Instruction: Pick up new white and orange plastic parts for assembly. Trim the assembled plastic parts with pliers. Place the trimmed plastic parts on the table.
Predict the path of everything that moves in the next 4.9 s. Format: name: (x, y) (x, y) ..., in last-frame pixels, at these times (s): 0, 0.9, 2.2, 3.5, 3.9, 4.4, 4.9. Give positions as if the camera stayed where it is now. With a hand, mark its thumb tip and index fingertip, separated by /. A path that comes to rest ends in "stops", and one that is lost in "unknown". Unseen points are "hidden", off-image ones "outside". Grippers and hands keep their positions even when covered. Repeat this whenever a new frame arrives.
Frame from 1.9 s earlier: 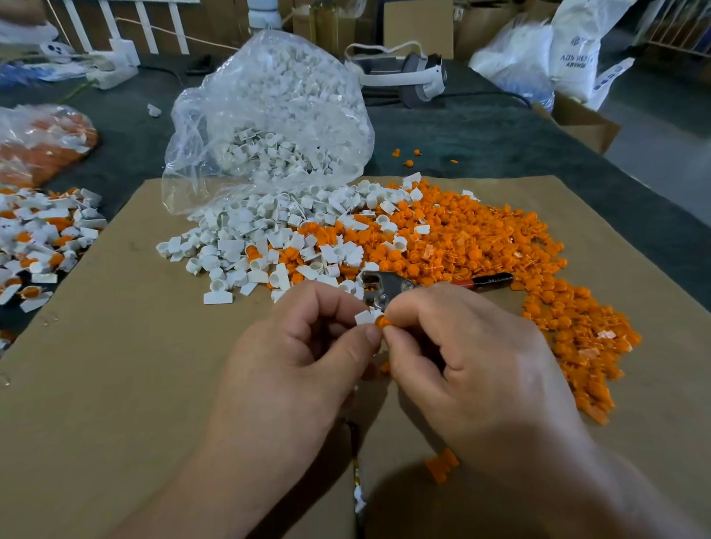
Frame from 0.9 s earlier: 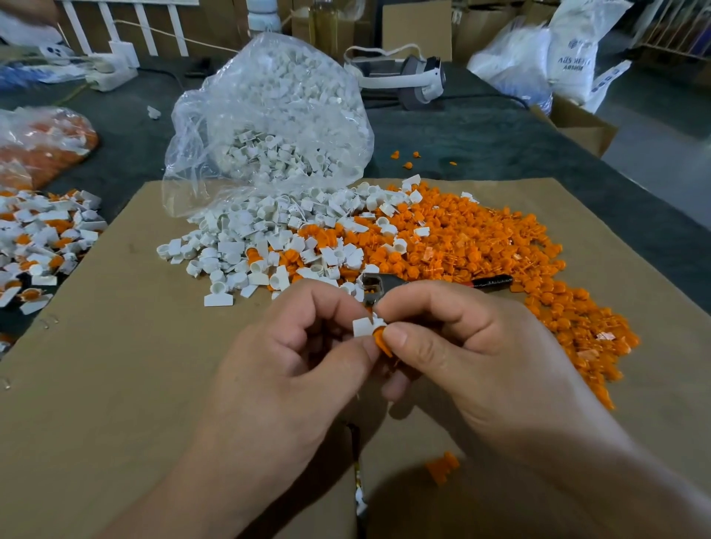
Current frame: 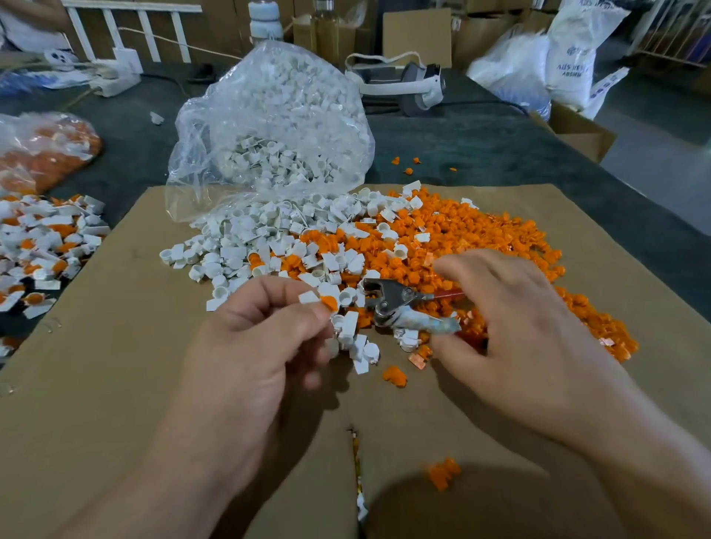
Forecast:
red-handled cutting pliers: (417, 311) (413, 315) (395, 325) (409, 331) (406, 313) (402, 299) (402, 299)
white plastic part: (310, 298) (306, 297) (300, 283) (326, 294) (310, 300) (354, 322) (377, 326)
orange plastic part: (329, 303) (324, 303) (321, 285) (345, 301) (326, 305) (365, 327) hidden
left hand: (332, 322)/(323, 322) (342, 325)/(320, 315) (317, 301)/(313, 297) (344, 308)/(338, 314) (315, 311)/(316, 322) (354, 319)/(350, 309) (382, 337)/(370, 349)
right hand: (427, 326)/(420, 266) (432, 349)/(426, 285) (422, 364)/(399, 313) (404, 354)/(444, 367) (397, 342)/(426, 307) (365, 335)/(383, 331) (389, 315)/(409, 367)

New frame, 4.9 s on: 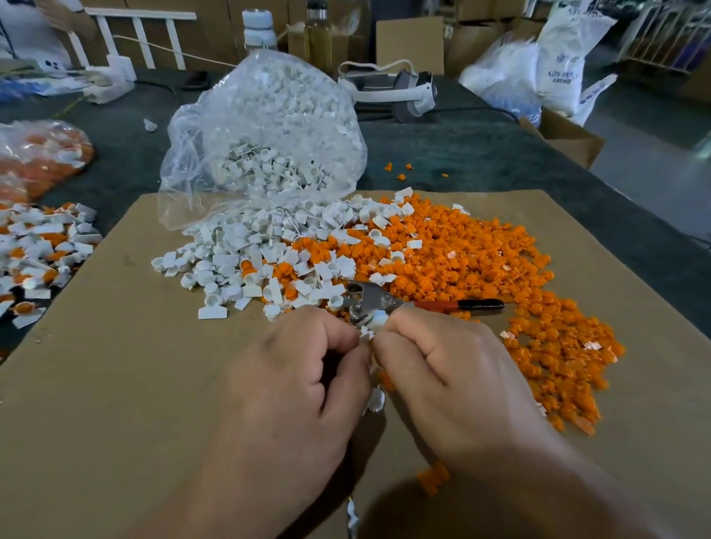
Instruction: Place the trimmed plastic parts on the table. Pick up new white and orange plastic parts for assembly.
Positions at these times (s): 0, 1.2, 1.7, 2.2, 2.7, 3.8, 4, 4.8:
white plastic part: (367, 333) (385, 362) (385, 364) (318, 318) hidden hidden hidden hidden
white plastic part: hidden hidden hidden (344, 349) (344, 349) (362, 361) (367, 346) (351, 311)
orange plastic part: (433, 478) (433, 478) (433, 478) (433, 478) (433, 478) (390, 349) (383, 325) (390, 309)
left hand: (371, 345)/(360, 357) (382, 363)/(393, 339) (383, 363)/(392, 343) (332, 314)/(319, 337) (303, 292)/(291, 312) (366, 382)/(350, 358) (369, 351)/(373, 338) (350, 334)/(359, 329)
right hand: (378, 323)/(398, 374) (380, 332)/(390, 394) (380, 342)/(401, 395) (397, 355)/(406, 352) (391, 475)/(425, 420) (372, 347)/(355, 328) (377, 346)/(356, 314) (388, 333)/(371, 296)

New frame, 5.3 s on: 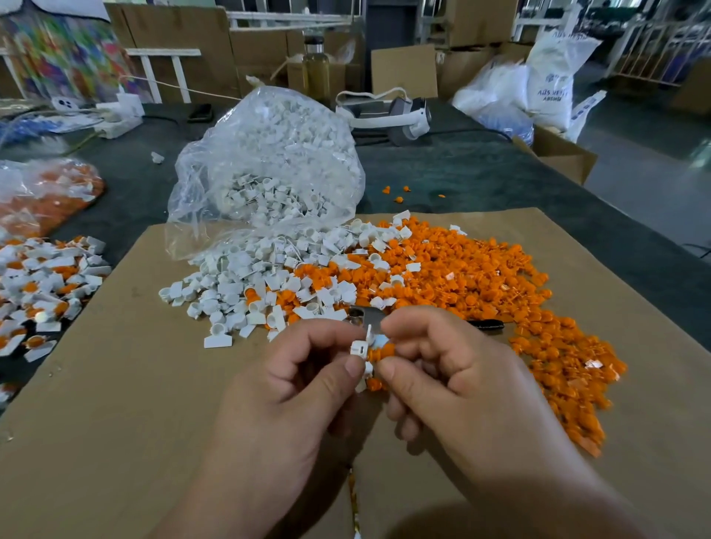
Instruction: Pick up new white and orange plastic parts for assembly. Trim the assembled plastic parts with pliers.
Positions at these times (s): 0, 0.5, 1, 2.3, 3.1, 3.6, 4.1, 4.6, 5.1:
red-handled cutting pliers: (372, 317) (372, 317) (372, 317) (396, 343) (401, 313) (383, 356) (383, 367) (389, 377) (382, 363)
white plastic part: (361, 346) (363, 343) (362, 352) (319, 340) (291, 320) (293, 323) (302, 334) (309, 338) (294, 321)
orange plastic part: (381, 352) (376, 351) (370, 361) (327, 344) (295, 323) (305, 330) (312, 345) (320, 352) (300, 331)
left hand: (369, 367)/(366, 340) (396, 373)/(370, 357) (377, 378)/(374, 362) (342, 373)/(334, 353) (319, 356)/(302, 331) (320, 359)/(305, 338) (318, 364)/(314, 353) (316, 359)/(319, 352) (303, 334)/(302, 332)
right hand: (379, 361)/(370, 326) (379, 364)/(370, 353) (378, 371)/(368, 369) (405, 379)/(416, 301) (430, 362)/(411, 327) (421, 391)/(393, 344) (427, 404)/(391, 349) (403, 413)/(407, 389) (388, 399)/(397, 367)

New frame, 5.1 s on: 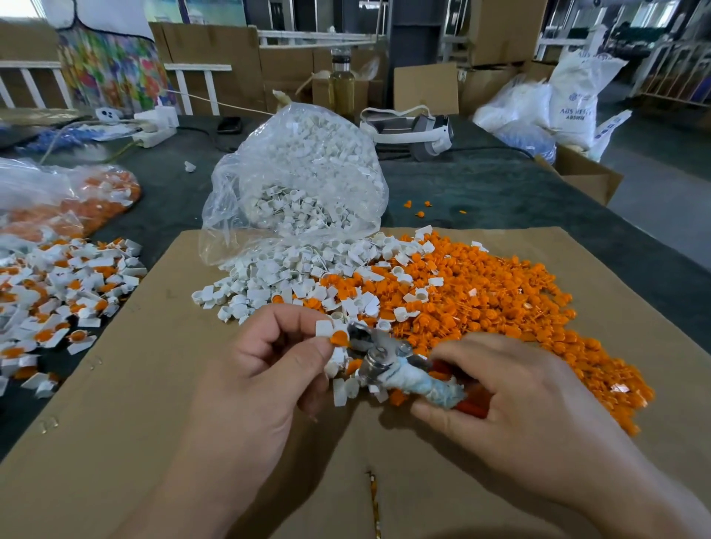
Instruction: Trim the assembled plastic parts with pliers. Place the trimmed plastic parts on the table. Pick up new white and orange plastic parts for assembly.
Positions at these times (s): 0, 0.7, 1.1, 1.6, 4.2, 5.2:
red-handled cutting pliers: (411, 373) (404, 351) stops
white plastic part: (324, 329) (379, 380) (390, 392) (392, 391) hidden hidden
orange plastic part: (339, 339) (388, 390) hidden hidden hidden hidden
white plastic part: hidden hidden hidden hidden (307, 387) (352, 382)
left hand: (332, 342)/(332, 340) (377, 386)/(382, 379) (382, 365)/(382, 415) (388, 352)/(390, 396) (285, 313)/(283, 340) (358, 384)/(350, 382)
right hand: (414, 410)/(421, 379) (388, 390)/(397, 397) (402, 386)/(405, 401) (395, 383)/(402, 413) (389, 402)/(404, 402) (504, 336)/(522, 319)

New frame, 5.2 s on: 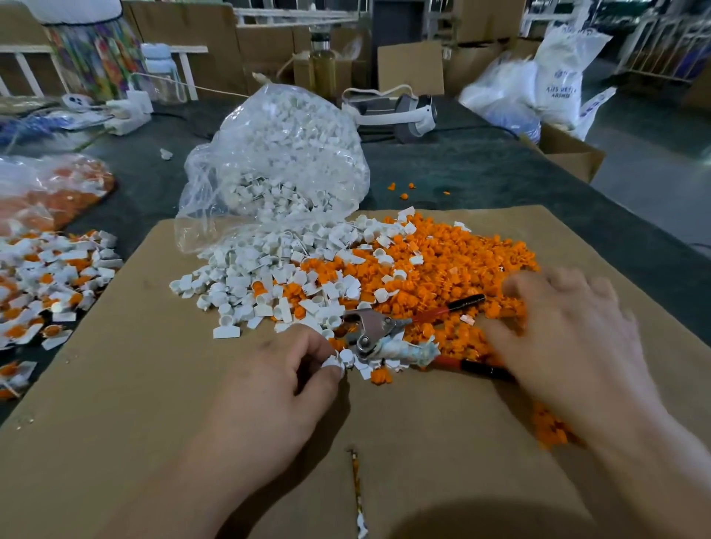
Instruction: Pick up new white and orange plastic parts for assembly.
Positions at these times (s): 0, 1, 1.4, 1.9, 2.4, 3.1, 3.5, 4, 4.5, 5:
white plastic part: (332, 363) (342, 349) (357, 346) (358, 336) (359, 337) (367, 346) (365, 349) (358, 357) (353, 348) (348, 344)
orange plastic part: hidden hidden (395, 328) (387, 336) (380, 345) (381, 353) (375, 359) (367, 368) (366, 358) (386, 334)
left hand: (338, 365)/(331, 363) (345, 349)/(345, 347) (356, 360)/(356, 354) (367, 362)/(356, 342) (371, 360)/(357, 341) (380, 365)/(367, 341) (382, 378)/(376, 354) (368, 384)/(368, 369) (361, 372)/(362, 360) (349, 359)/(345, 356)
right hand: (483, 312)/(502, 295) (455, 297)/(454, 298) (383, 337)/(376, 337) (394, 345)/(401, 329) (389, 357)/(370, 333) (385, 364)/(377, 359) (377, 368)/(368, 370) (369, 367)/(358, 370) (369, 366)/(367, 369) (391, 341)/(387, 346)

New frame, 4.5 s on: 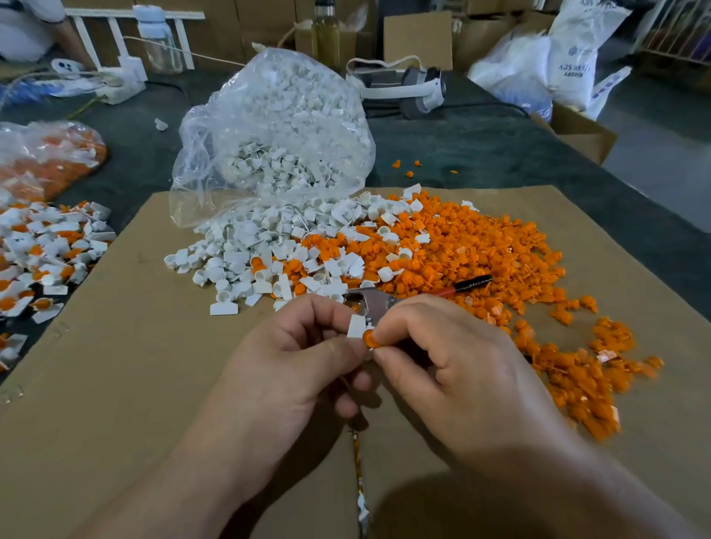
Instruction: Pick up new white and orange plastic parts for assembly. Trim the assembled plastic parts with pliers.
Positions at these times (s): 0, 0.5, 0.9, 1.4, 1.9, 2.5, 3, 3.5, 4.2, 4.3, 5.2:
red-handled cutting pliers: (384, 303) (384, 303) (384, 303) (384, 303) (384, 303) (396, 313) (388, 303) (398, 319) (402, 335) (400, 334) (396, 290)
white plastic part: (358, 327) (351, 322) (360, 318) (365, 325) (350, 326) (319, 305) (297, 283) (308, 290) (324, 300) (324, 301) (353, 331)
orange plastic part: (371, 338) (394, 313) (393, 317) (375, 333) (364, 335) (332, 314) (311, 291) (322, 298) (338, 313) (338, 314) (362, 342)
left hand: (366, 352)/(366, 340) (353, 338)/(349, 336) (370, 339)/(361, 328) (380, 352)/(369, 340) (369, 350)/(357, 345) (336, 333)/(326, 326) (314, 320)/(301, 303) (322, 327)/(308, 312) (327, 331)/(326, 319) (335, 335)/(327, 321) (350, 338)/(348, 342)
right hand: (374, 346)/(372, 349) (399, 320)/(395, 326) (398, 317)/(394, 332) (376, 338)/(374, 348) (421, 325)/(408, 276) (426, 340)/(412, 280) (412, 347)/(406, 304) (415, 360)/(402, 316) (409, 362)/(424, 364) (415, 361)/(428, 365) (382, 328)/(399, 299)

